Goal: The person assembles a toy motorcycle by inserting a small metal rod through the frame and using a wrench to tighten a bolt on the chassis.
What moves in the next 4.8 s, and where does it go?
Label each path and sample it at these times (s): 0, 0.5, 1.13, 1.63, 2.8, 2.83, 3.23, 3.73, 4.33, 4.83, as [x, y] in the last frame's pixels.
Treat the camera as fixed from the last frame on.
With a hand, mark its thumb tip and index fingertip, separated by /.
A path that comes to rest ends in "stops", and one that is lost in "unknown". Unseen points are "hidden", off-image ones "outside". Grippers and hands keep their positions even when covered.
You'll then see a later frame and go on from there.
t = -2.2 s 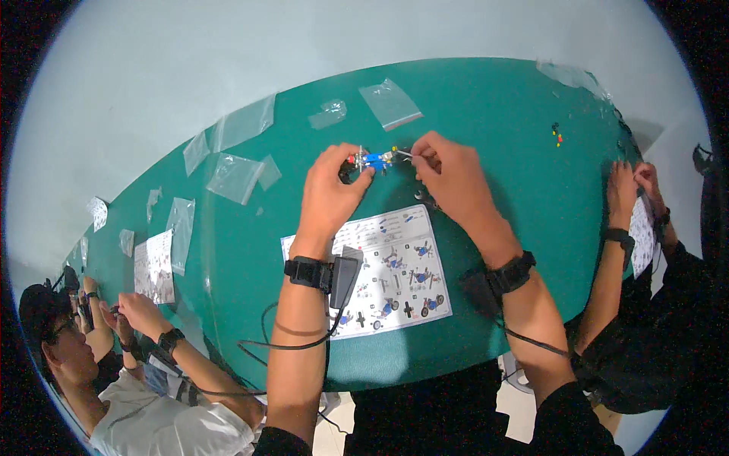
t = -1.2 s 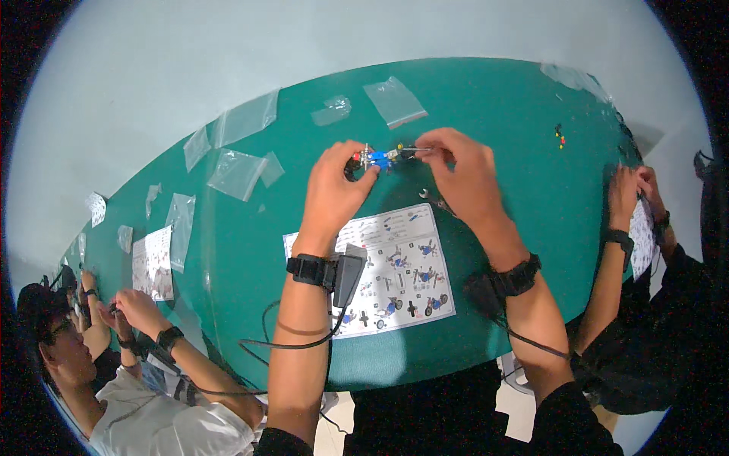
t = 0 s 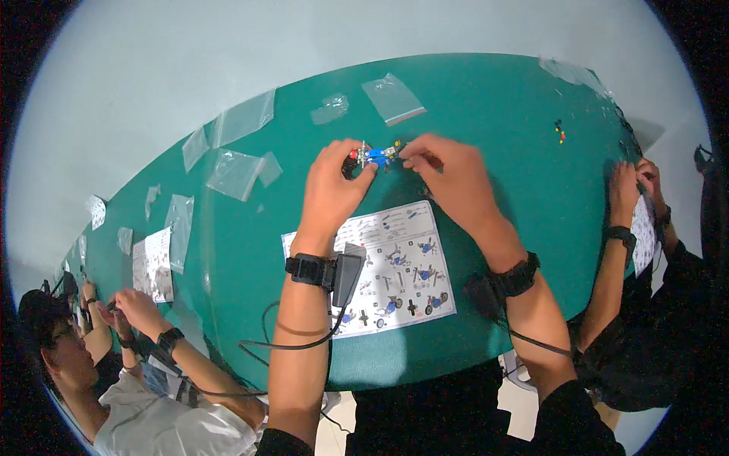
thin metal rod tool: [403, 160] [410, 158] [407, 163] [404, 163] [407, 160] [407, 160] [408, 148] [395, 167] [392, 169] [386, 171]
right hand: [413, 159]/[409, 152] [418, 160]/[415, 152] [413, 171]/[414, 164] [406, 169]/[412, 166] [407, 163]/[414, 164] [407, 164]/[415, 165] [411, 153]/[418, 154] [398, 173]/[405, 172] [400, 177]/[405, 171] [391, 181]/[401, 178]

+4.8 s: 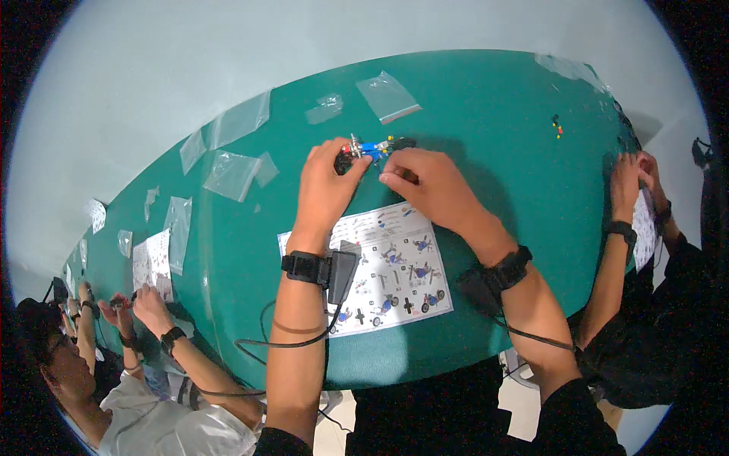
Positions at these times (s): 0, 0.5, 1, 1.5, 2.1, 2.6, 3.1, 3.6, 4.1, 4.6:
thin metal rod tool: [380, 169] [382, 170] [384, 173] [385, 175] [383, 171] [385, 176] [386, 183] [395, 177] [350, 212] [339, 222]
right hand: [385, 179]/[396, 176] [385, 185]/[399, 181] [393, 183]/[404, 181] [396, 182]/[403, 181] [392, 174]/[400, 172] [395, 180]/[400, 178] [395, 191]/[403, 183] [411, 182]/[414, 168] [364, 208]/[367, 205] [352, 226]/[352, 221]

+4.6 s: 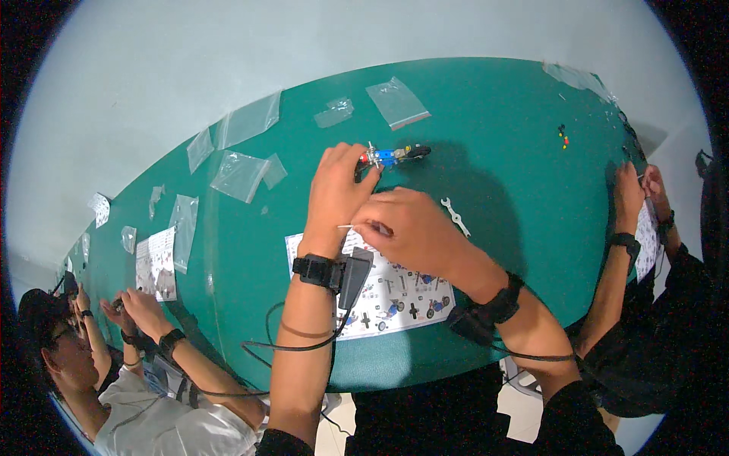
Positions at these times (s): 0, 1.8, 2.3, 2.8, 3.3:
thin metal rod tool: [347, 226] [419, 150] [404, 158] [411, 149] [406, 153]
right hand: [360, 230]/[360, 225] [424, 151]/[422, 150] [414, 156]/[411, 157] [423, 148]/[419, 149] [416, 153]/[413, 153]

